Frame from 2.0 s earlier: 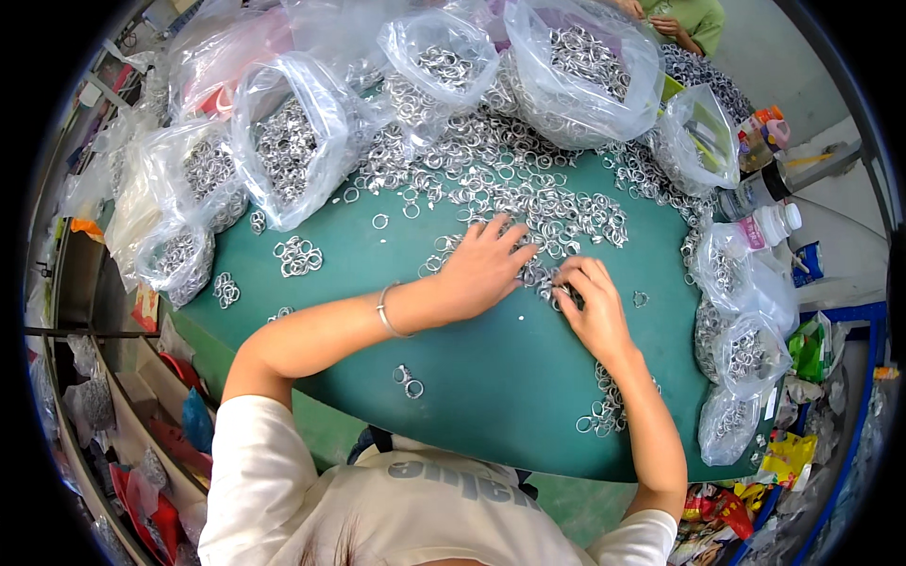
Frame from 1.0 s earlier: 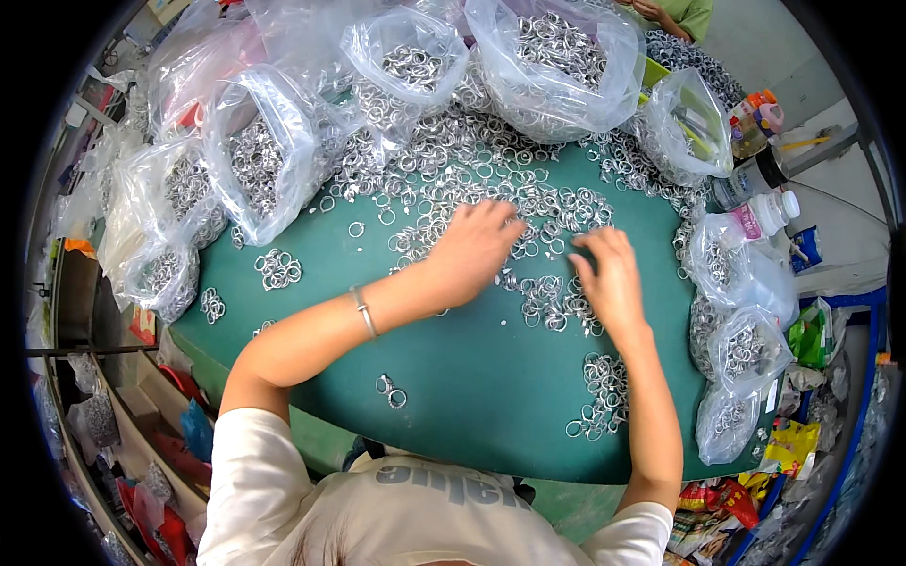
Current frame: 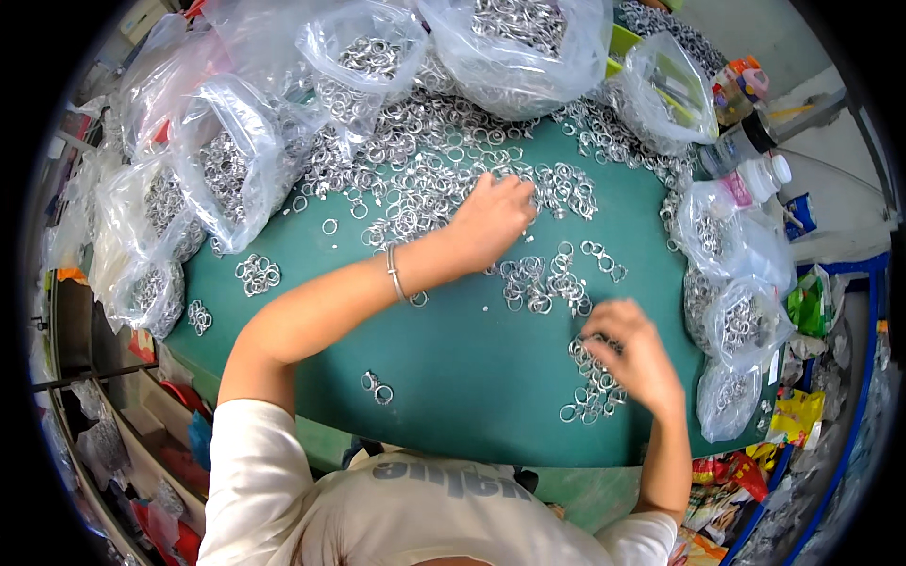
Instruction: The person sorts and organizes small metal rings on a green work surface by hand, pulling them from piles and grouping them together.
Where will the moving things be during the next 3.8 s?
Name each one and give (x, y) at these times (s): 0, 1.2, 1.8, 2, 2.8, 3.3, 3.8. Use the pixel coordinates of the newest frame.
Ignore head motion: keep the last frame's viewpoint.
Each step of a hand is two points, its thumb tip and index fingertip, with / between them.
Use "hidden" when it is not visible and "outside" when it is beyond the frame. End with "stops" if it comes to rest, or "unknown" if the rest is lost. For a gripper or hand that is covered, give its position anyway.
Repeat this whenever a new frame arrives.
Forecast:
left hand: (512, 222)/(516, 219) (557, 359)/(567, 346) (243, 270)/(247, 257) (261, 272)/(258, 251) (396, 241)/(401, 232) (420, 251)/(425, 233) (396, 289)/(403, 263)
right hand: (593, 339)/(596, 328) (606, 358)/(611, 338) (581, 364)/(576, 346) (561, 359)/(558, 332) (524, 241)/(521, 225) (472, 245)/(469, 230) (596, 359)/(612, 344)

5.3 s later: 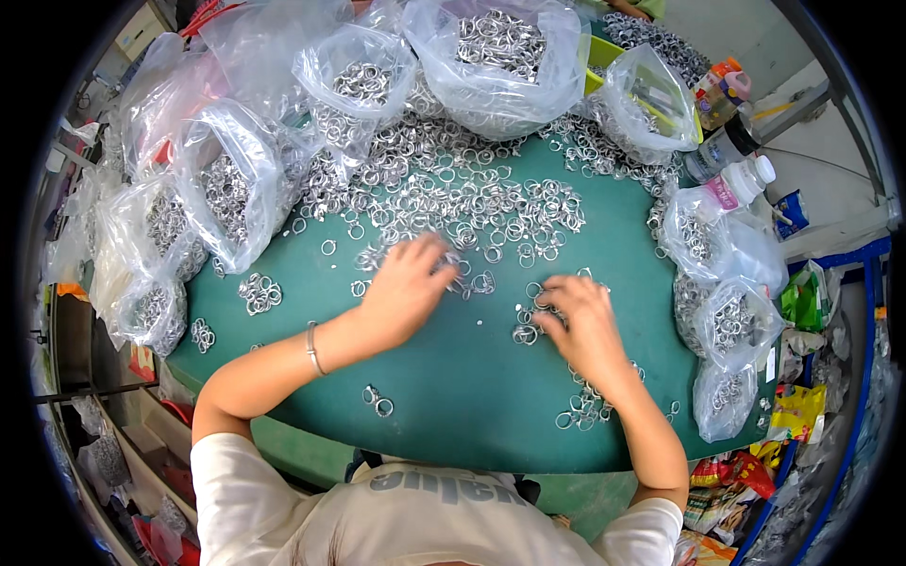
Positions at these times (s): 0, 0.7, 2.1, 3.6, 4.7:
left hand: (433, 288)/(452, 267) (499, 240)/(503, 231) (532, 255)/(540, 240) (366, 240)/(371, 206) (276, 278)/(274, 267)
right hand: (542, 314)/(550, 295) (668, 370)/(675, 370) (603, 287)/(601, 274) (617, 303)/(616, 287) (512, 373)/(502, 355)

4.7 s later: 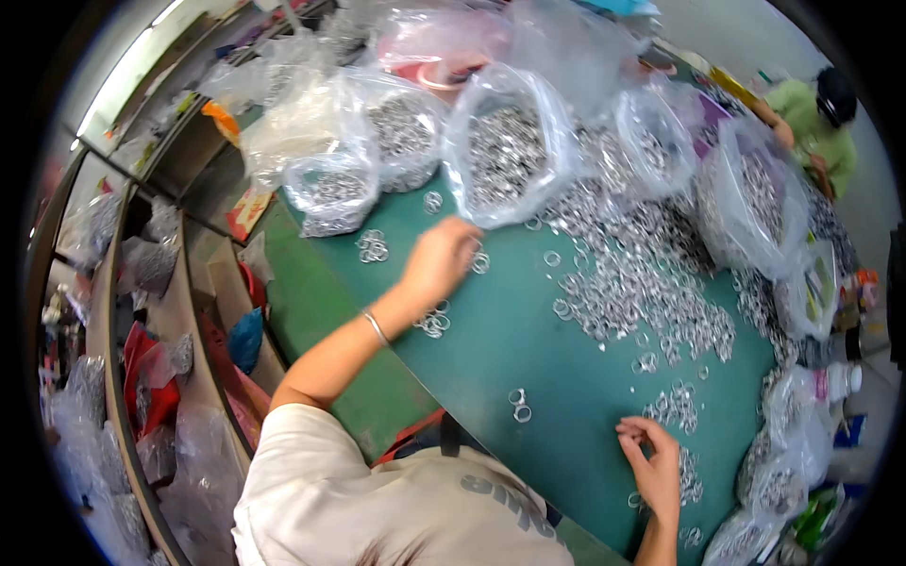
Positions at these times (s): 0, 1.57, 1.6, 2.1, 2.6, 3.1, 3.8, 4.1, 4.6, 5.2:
small bunch of silver rings: (432, 202) (432, 202) (432, 202) (432, 202) (432, 202) (432, 202) (432, 202) (427, 210) (376, 240) (380, 234)
left hand: (479, 251)/(483, 242) (608, 343)/(625, 339) (605, 347)/(622, 344) (640, 338)/(656, 326) (599, 397)/(612, 375) (399, 248)/(399, 228) (380, 244)/(384, 227) (424, 220)/(440, 201) (371, 243)/(384, 231) (597, 352)/(634, 334)
right hand: (625, 439)/(626, 421) (675, 371)/(681, 361) (675, 376)/(682, 366) (659, 373)/(664, 366) (625, 407)/(629, 394) (617, 428)/(622, 410) (622, 440)/(625, 422) (627, 437)/(629, 419) (624, 438)/(624, 421) (644, 383)/(659, 359)

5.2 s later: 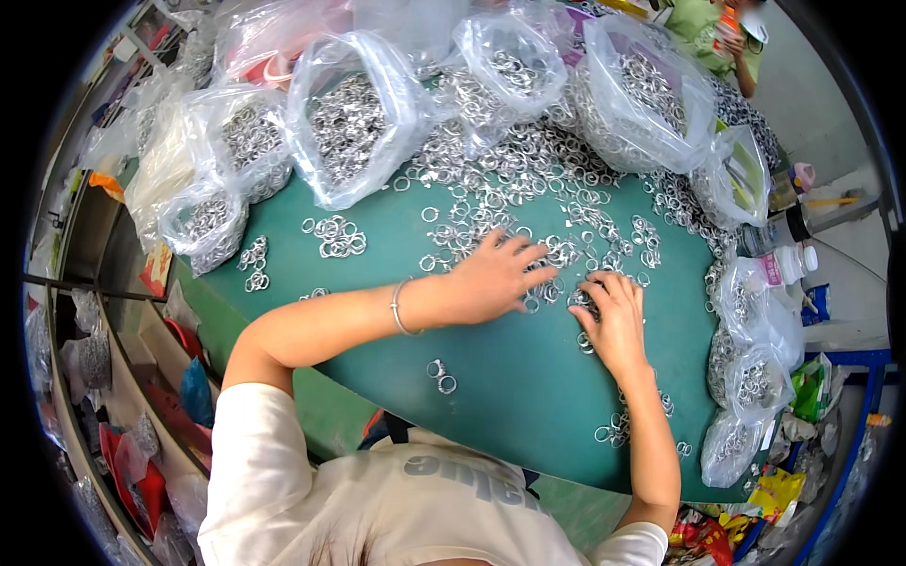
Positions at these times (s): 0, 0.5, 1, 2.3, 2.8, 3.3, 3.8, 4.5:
left hand: (512, 297)/(546, 268) (524, 273)/(538, 256) (536, 261)/(553, 249) (599, 407)/(615, 392) (599, 431)/(631, 415) (580, 423)/(615, 409) (582, 417)/(611, 403) (605, 346)/(634, 338)
right hand: (574, 314)/(583, 285) (589, 270)/(595, 255) (586, 249)/(593, 238) (660, 431)/(663, 418) (615, 440)/(619, 426) (648, 413)/(646, 404) (631, 371)/(634, 368) (682, 336)/(683, 322)

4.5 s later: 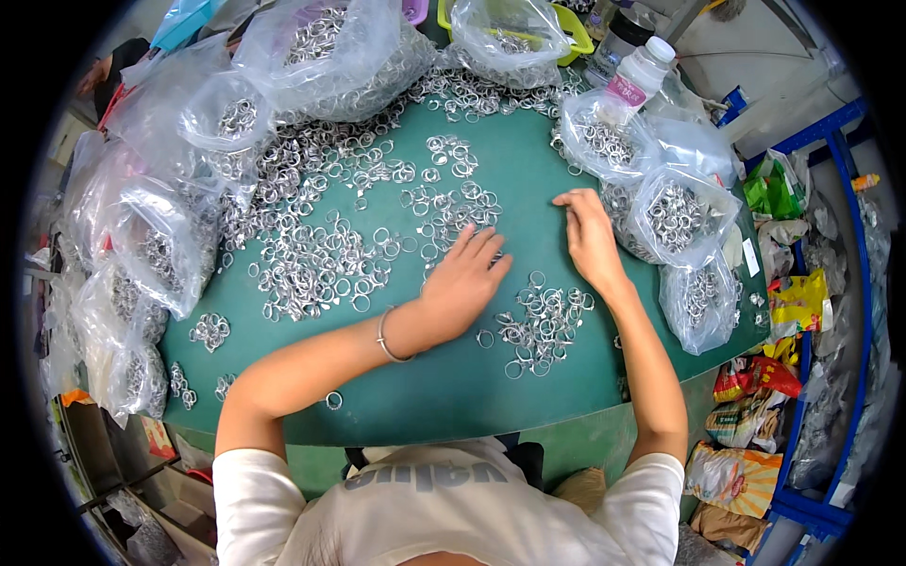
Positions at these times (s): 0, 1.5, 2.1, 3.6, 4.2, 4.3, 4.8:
left hand: (479, 279)/(505, 253) (502, 330)/(520, 289) (455, 341)/(458, 328) (400, 347)/(397, 307) (420, 298)/(428, 258) (425, 306)/(434, 269) (440, 403)/(441, 355)
right hand: (564, 218)/(555, 203) (584, 324)/(586, 319) (534, 332)/(524, 324) (571, 344)/(573, 319) (533, 310)/(528, 294) (528, 312)/(523, 301) (537, 318)/(537, 313)

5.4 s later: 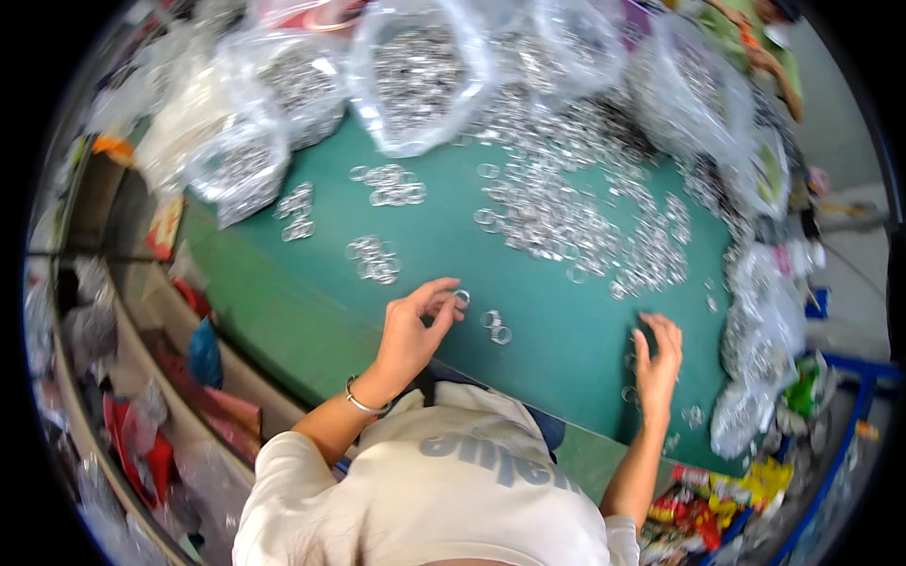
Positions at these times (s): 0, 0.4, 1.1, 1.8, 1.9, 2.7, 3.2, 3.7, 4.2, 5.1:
silver ring: (460, 299) (386, 260) hidden hidden hidden hidden hidden hidden hidden hidden
silver ring: hidden hidden hidden (635, 299) (604, 284) hidden hidden hidden hidden hidden
silver ring: hidden hidden hidden hidden hidden hidden hidden (525, 218) (527, 242) (562, 260)
left hand: (449, 302)/(457, 285) (379, 267)/(385, 254) (529, 228)/(541, 208) (539, 260)/(546, 249) (549, 262)/(553, 252) (558, 286)/(567, 276) (573, 261)/(583, 243) (531, 237)/(535, 220) (530, 247)/(530, 241) (552, 251)/(563, 256)
right hand: (644, 332)/(646, 320) (642, 357)/(648, 347) (624, 269)/(626, 259) (619, 300)/(623, 284) (600, 291)/(608, 274) (609, 254)/(620, 247) (653, 261)/(648, 261) (601, 261)/(606, 252) (585, 255)/(591, 245) (571, 257)/(566, 247)

